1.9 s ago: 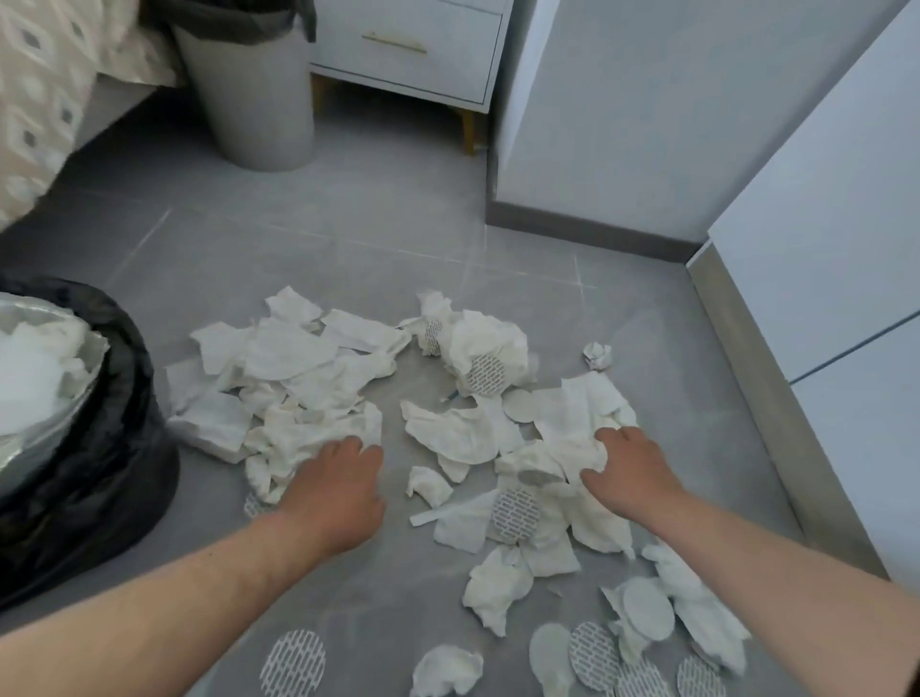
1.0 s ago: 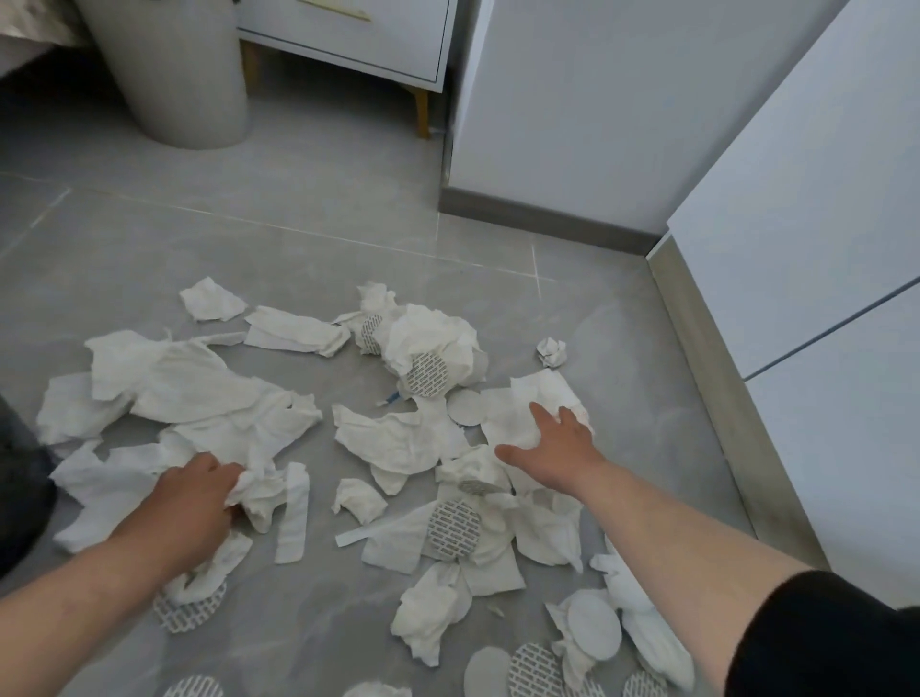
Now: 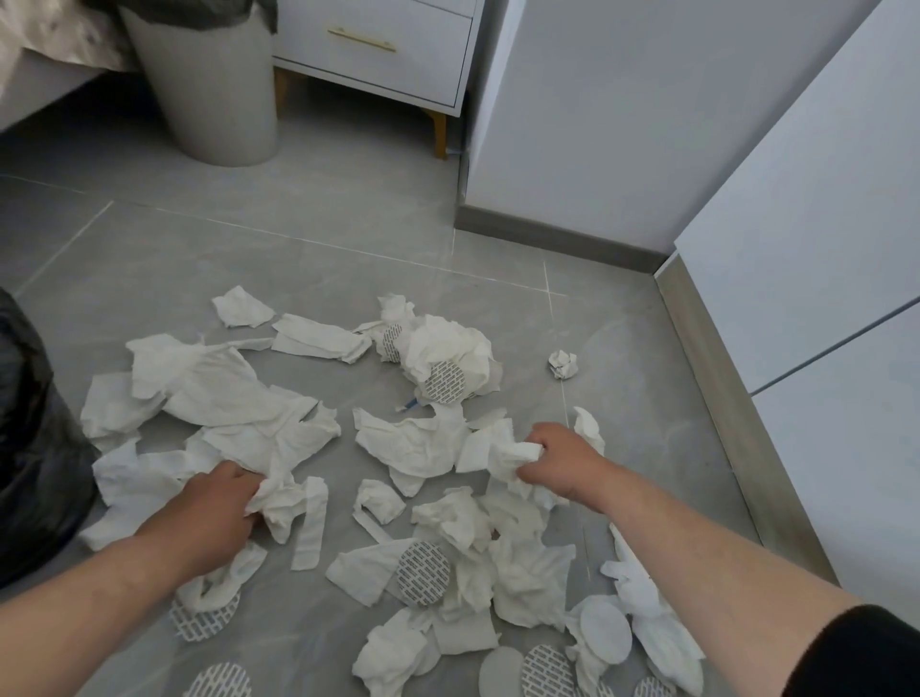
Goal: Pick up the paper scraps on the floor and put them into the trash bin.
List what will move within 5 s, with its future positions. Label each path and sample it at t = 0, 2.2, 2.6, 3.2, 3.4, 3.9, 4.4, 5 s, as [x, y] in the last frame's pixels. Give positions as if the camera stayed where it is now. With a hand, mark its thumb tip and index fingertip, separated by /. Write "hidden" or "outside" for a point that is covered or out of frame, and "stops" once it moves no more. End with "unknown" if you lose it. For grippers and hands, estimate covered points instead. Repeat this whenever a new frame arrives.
bunch of white tissue scraps: [270, 500] hidden hidden outside outside hidden hidden hidden
bunch of white tissue sheets: [503, 457] hidden hidden [408, 397] [163, 266] outside outside outside

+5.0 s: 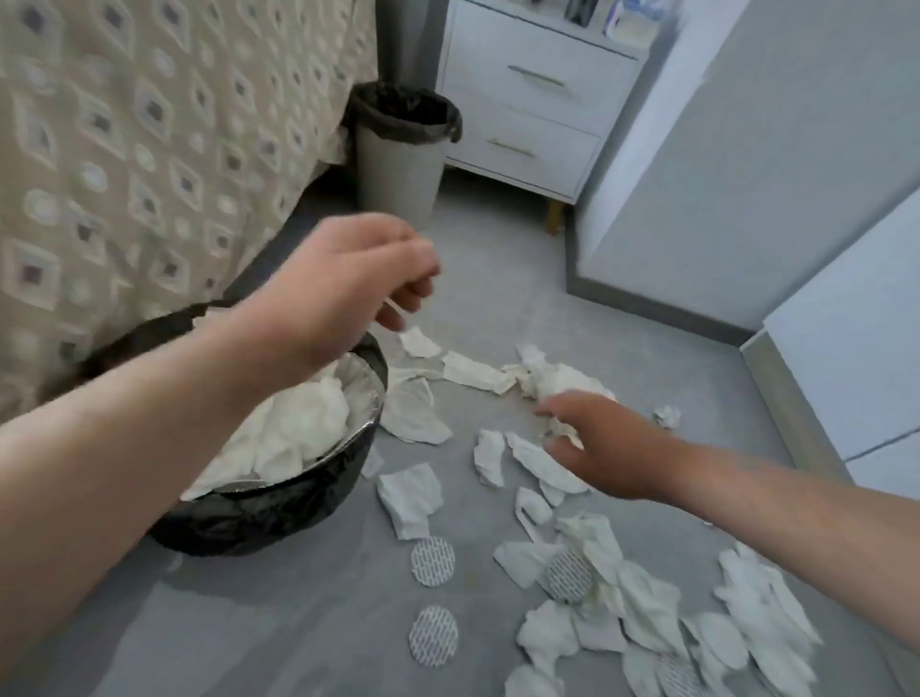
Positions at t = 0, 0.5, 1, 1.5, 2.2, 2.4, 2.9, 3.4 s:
handful of torn white tissues: [410, 499] [421, 491] [423, 504] [426, 506] [398, 409] [412, 428] [477, 453] [465, 540]
bunch of tissues with printed disc: [575, 572] [575, 572] [575, 572] [570, 573] [586, 602] [584, 602] [621, 566] [732, 675]
left hand: [430, 254]/[438, 282] [428, 512]/[402, 467] [422, 506]/[420, 484] [435, 511]/[444, 485] [437, 439]/[413, 409] [429, 452]/[424, 436] [468, 457]/[473, 443] [448, 604]/[462, 567]
right hand: [543, 438]/[530, 406] [666, 596]/[646, 563] [637, 563]/[637, 537] [572, 577]/[577, 531] [596, 587]/[595, 572] [585, 604]/[591, 571] [628, 565]/[633, 562] [733, 665]/[714, 643]

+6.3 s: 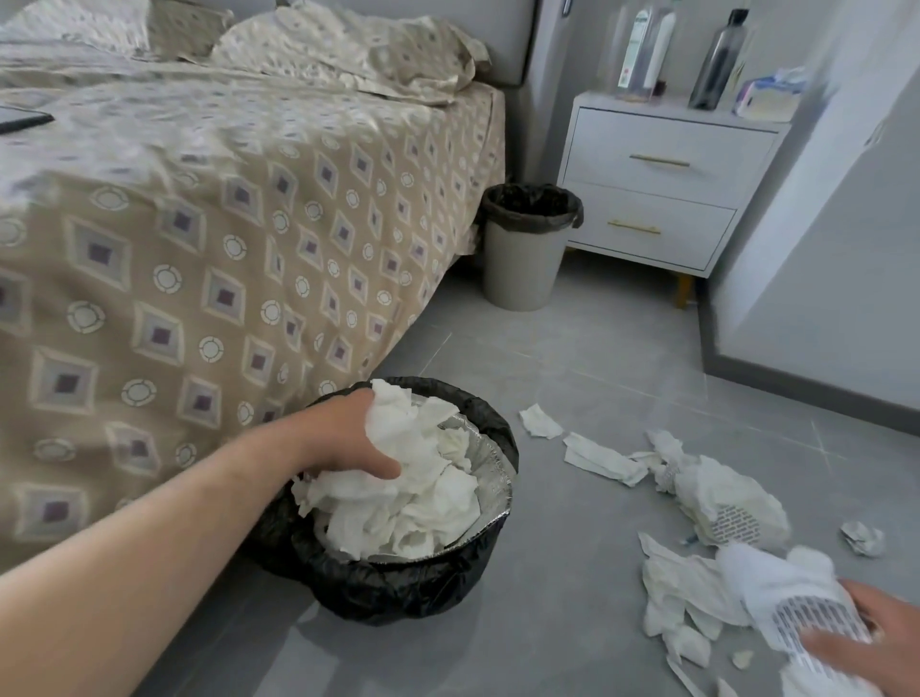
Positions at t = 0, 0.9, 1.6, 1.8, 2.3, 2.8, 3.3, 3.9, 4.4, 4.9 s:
bunch of tissues with printed disc: hidden [400, 439] [410, 457] [410, 457] [410, 457] hidden hidden hidden hidden hidden

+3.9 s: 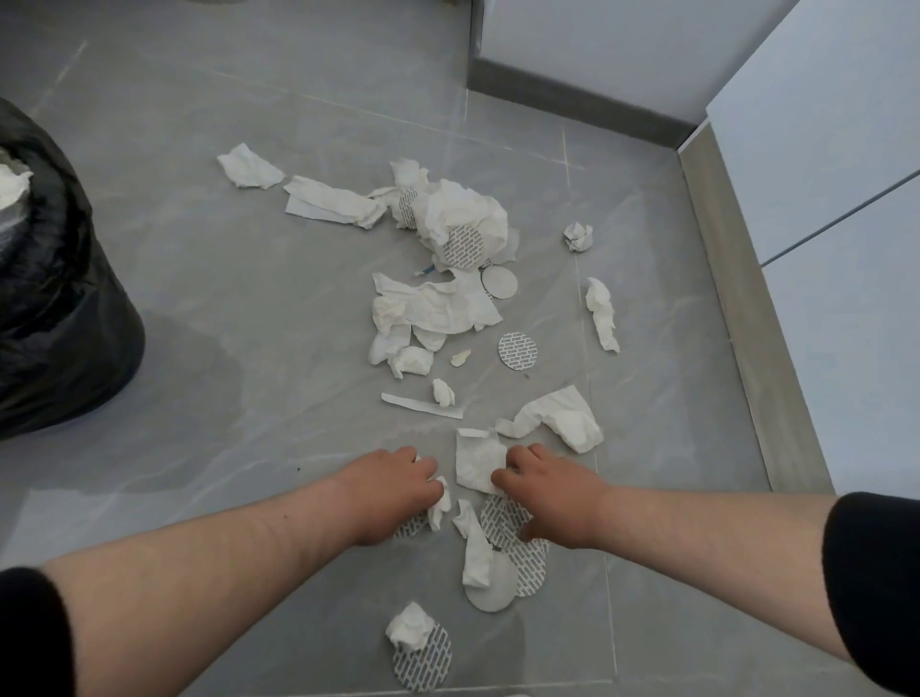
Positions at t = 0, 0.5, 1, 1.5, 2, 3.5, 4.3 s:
crumpled tissues and paper discs: [428, 506] [429, 486] [432, 493] [422, 676] outside [400, 647] outside
stack of printed discs with tissue: [503, 503] [506, 500] [501, 492] [490, 508] [491, 514] [537, 428] [455, 475]
left hand: [397, 493]/[426, 483] [413, 494]/[420, 494] [416, 491]/[429, 489] [408, 654]/[423, 644] outside/[419, 677] [400, 615]/[420, 598] outside
right hand: [521, 532]/[497, 472] [512, 529]/[506, 470] [505, 516]/[517, 467] [500, 510]/[516, 474] [504, 539]/[500, 475] [531, 449]/[547, 419] [465, 572]/[395, 496]

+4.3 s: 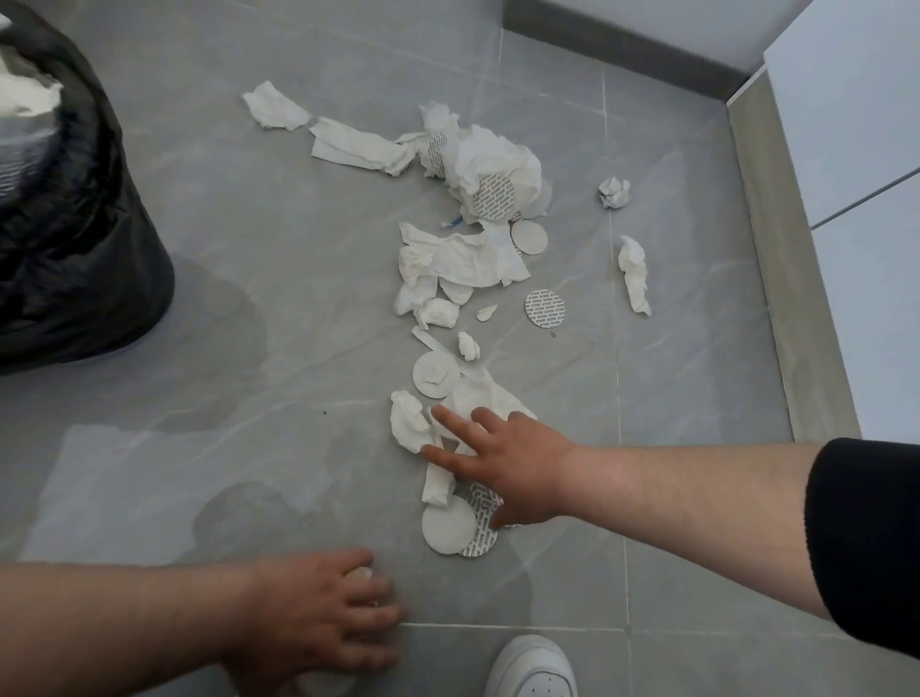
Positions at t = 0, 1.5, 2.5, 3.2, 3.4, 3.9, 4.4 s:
crumpled tissues and paper discs: [352, 625] [348, 639] outside outside outside hidden hidden
stack of printed discs with tissue: [482, 424] [471, 446] [433, 230] outside outside outside outside
left hand: [286, 675]/[375, 630] [333, 634]/[361, 601] outside outside outside outside outside/[284, 644]
right hand: [486, 519]/[420, 442] [483, 510]/[422, 437] [373, 213]/[425, 198] outside outside [268, 159]/[294, 128] [454, 376]/[460, 342]

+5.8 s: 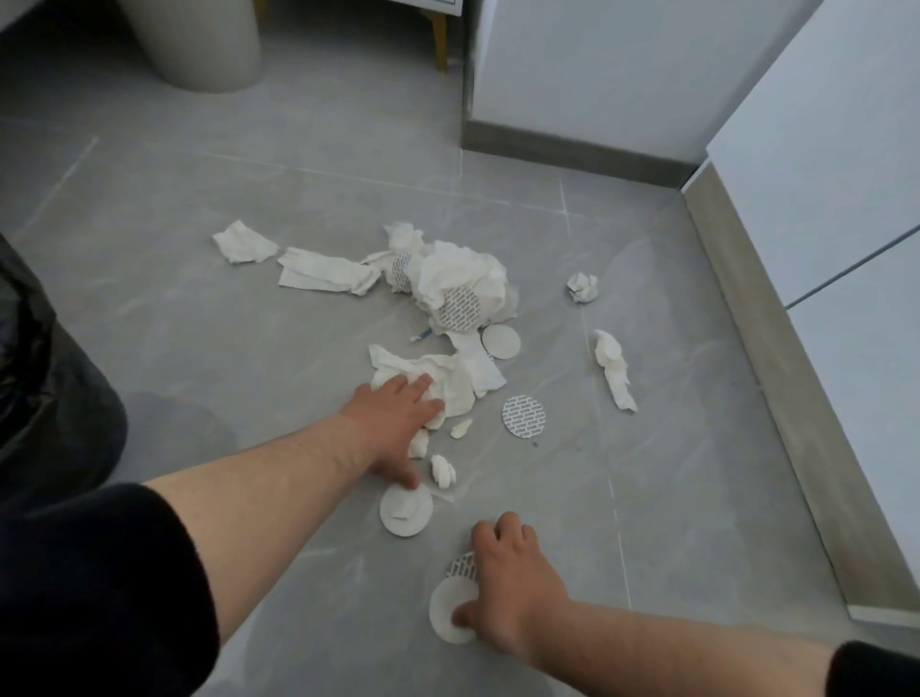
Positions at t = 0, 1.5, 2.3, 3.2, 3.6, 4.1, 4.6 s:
wad of white tissue scraps: [424, 388] [279, 428] [234, 379] hidden outside outside outside
bunch of round paper discs: [457, 596] [425, 435] [405, 462] [213, 299] outside outside outside
left hand: [419, 484]/[443, 399] [285, 434]/[292, 414] [246, 401]/[252, 381] outside outside outside outside
right hand: [453, 610]/[476, 548] [432, 426]/[436, 406] [410, 466]/[429, 428] [255, 303]/[280, 277] outside outside outside

